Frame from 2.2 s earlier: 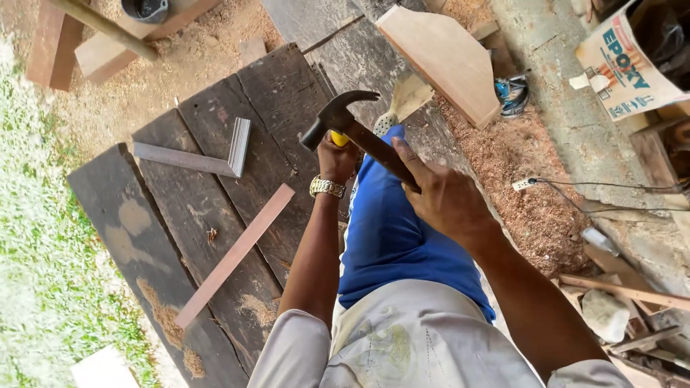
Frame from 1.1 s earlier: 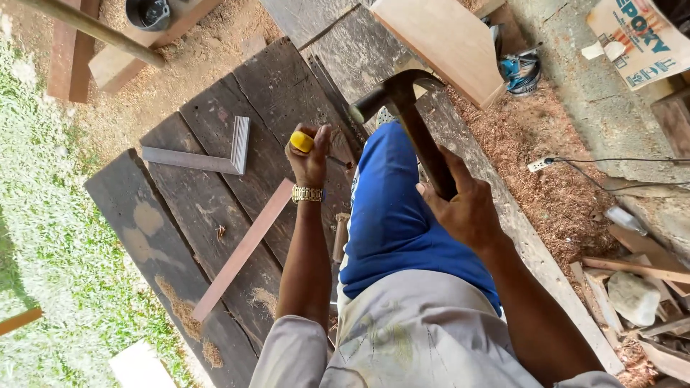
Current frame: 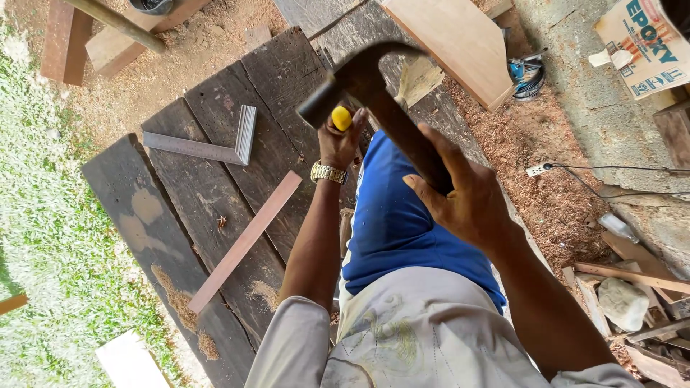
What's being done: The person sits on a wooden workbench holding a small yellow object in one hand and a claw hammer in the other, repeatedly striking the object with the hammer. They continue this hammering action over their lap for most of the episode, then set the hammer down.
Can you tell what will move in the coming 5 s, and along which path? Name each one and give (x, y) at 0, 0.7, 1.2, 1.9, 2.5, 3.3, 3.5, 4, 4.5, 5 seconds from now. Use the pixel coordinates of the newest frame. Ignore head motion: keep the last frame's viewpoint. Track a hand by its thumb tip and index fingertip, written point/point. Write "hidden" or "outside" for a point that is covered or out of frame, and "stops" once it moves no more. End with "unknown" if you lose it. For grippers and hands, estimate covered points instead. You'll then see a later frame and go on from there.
claw hammer with wooden handle: (392, 116) (360, 122) (365, 136) (360, 128) (460, 58) (424, 118) (424, 116) (417, 123) (406, 100) (365, 125)
yellow-handled chisel: (341, 120) (334, 123) (335, 131) (337, 128) (342, 122) (324, 125) (319, 130) (320, 129) (340, 122) (338, 124)
left hand: (364, 115)/(355, 114) (356, 114)/(352, 114) (354, 119)/(346, 128) (361, 117)/(351, 127) (366, 115)/(355, 124) (352, 112)/(343, 129) (344, 114)/(334, 130) (343, 116)/(335, 130) (364, 113)/(355, 126) (361, 120)/(357, 118)
right hand: (408, 183)/(427, 125) (407, 175)/(396, 118) (402, 168)/(399, 116) (406, 163)/(403, 112) (412, 144)/(432, 99) (432, 177)/(448, 128) (432, 175)/(450, 124) (430, 181)/(444, 129) (414, 171)/(436, 111) (410, 176)/(401, 125)

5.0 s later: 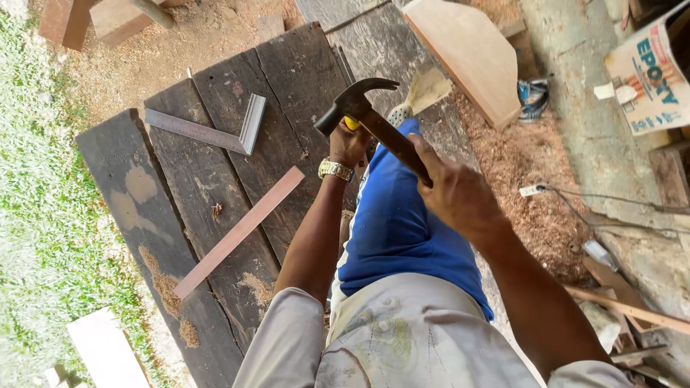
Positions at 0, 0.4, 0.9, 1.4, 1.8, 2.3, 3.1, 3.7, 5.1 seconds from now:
claw hammer with wooden handle: (381, 129) (548, 65) (384, 116) (383, 134) (458, 78) (414, 139) (451, 164) (495, 92) (422, 91)
yellow-handled chisel: (351, 124) (357, 118) (356, 118) (354, 128) (359, 118) (364, 158) (331, 124) (371, 120) (360, 119)
left hand: (375, 122)/(371, 120) (382, 113)/(369, 125) (379, 116)/(373, 120) (382, 123)/(380, 126) (384, 114)/(372, 126) (387, 149)/(371, 152) (357, 111)/(348, 126) (393, 114)/(379, 126) (382, 115)/(367, 125)
right hand: (420, 184)/(417, 133) (453, 118)/(507, 66) (417, 184)/(419, 119) (419, 187)/(415, 134) (438, 147)/(475, 95) (428, 191)/(441, 157) (440, 200)/(461, 196) (450, 153)/(483, 144) (423, 146)/(449, 131)

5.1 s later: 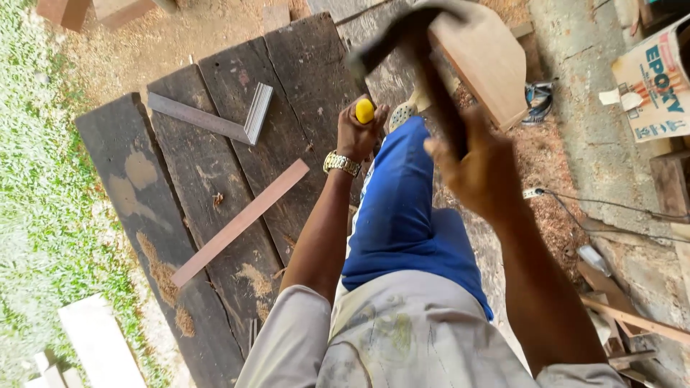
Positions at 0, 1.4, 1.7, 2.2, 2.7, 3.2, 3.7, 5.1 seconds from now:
claw hammer with wooden handle: (433, 86) (428, 127) (456, 126) (451, 129) (466, 89) (406, 118) (633, 94) (537, 95)
yellow-handled chisel: (364, 112) (376, 174) (350, 113) (342, 120) (375, 110) stops
left hand: (387, 109)/(371, 119) (400, 167)/(384, 172) (379, 104)/(365, 121) (370, 107)/(358, 125) (399, 106)/(386, 116) (393, 116)/(390, 116) (399, 107)/(387, 117) (396, 108)/(384, 120)
right hand: (431, 142)/(458, 128) (431, 171)/(447, 157) (446, 172)/(466, 163) (443, 175)/(461, 166) (444, 146)/(470, 130) (431, 162)/(438, 136) (571, 55)/(593, 28) (467, 99)/(492, 93)

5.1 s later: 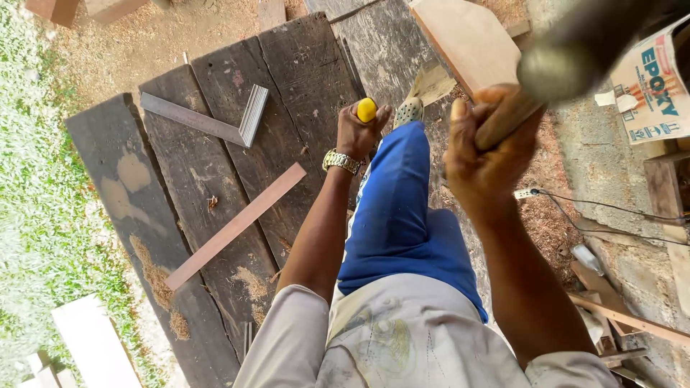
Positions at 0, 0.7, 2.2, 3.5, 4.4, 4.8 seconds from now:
claw hammer with wooden handle: (528, 99) (439, 129) (440, 128) (434, 88) (382, 125) (423, 93)
yellow-handled chisel: (365, 111) (354, 184) (353, 115) (362, 109) (354, 117) (360, 113)
left hand: (390, 109)/(377, 120) (382, 177)/(364, 180) (378, 113)/(368, 121) (385, 107)/(373, 118) (373, 119)/(369, 119) (385, 112)/(377, 118)
right hand: (458, 103)/(483, 97) (436, 178)/(451, 162) (433, 177)/(458, 167) (425, 123)/(435, 122) (419, 180)/(422, 144) (425, 131)/(448, 123)

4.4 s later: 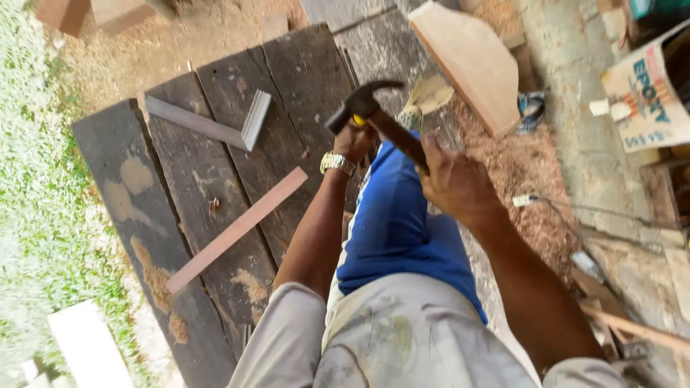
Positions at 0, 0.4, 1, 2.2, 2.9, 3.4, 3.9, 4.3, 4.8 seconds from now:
claw hammer with wooden handle: (388, 127) (429, 96) (431, 127) (441, 132) (432, 112) (576, 50) (481, 46) (418, 90) (645, 53)
yellow-handled chisel: (359, 121) (365, 116) (371, 156) (339, 100) (372, 111) (369, 102) (370, 102) (371, 102) (369, 109)
left hand: (378, 123)/(374, 122) (390, 116)/(382, 121) (396, 146)/(382, 156) (366, 90)/(357, 106) (396, 102)/(387, 105) (392, 98)/(381, 109) (393, 101)/(382, 110) (391, 104)/(383, 109) (392, 105)/(379, 115)
right hand: (424, 181)/(427, 146) (430, 133)/(453, 125) (434, 174)/(448, 158) (435, 182)/(452, 165) (430, 167)/(452, 148) (485, 76)/(521, 47) (456, 101)/(493, 88) (429, 137)/(443, 118) (519, 45)/(569, 30)

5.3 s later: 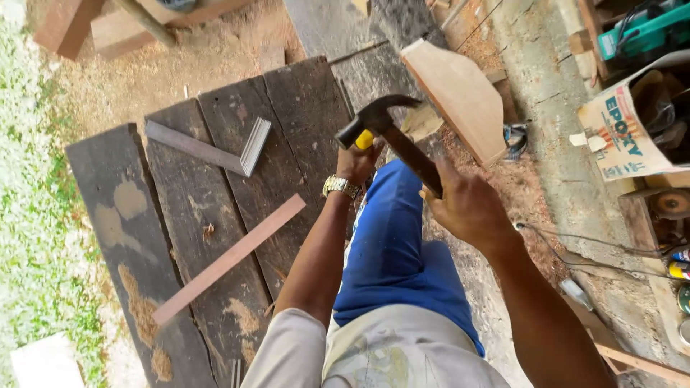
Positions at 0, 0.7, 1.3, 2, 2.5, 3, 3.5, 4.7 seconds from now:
claw hammer with wooden handle: (402, 144) (403, 158) (441, 174) (443, 179) (446, 178) (446, 150) (613, 116) (403, 144)
yellow-handled chisel: (363, 140) (367, 154) (329, 159) (335, 143) (383, 140) (358, 137) (367, 138) (368, 139)
left hand: (385, 142)/(377, 139) (383, 159)/(378, 160) (354, 146)/(349, 160) (358, 132)/(348, 150) (404, 140)/(393, 149) (380, 134)/(373, 141) (391, 135)/(380, 145) (388, 139)/(383, 141)
right hand: (430, 196)/(437, 168) (429, 200)/(436, 180) (442, 217)/(455, 204) (440, 221)/(456, 208) (439, 221)/(457, 211) (438, 198)/(461, 188) (525, 120)/(555, 95) (421, 194)/(437, 173)

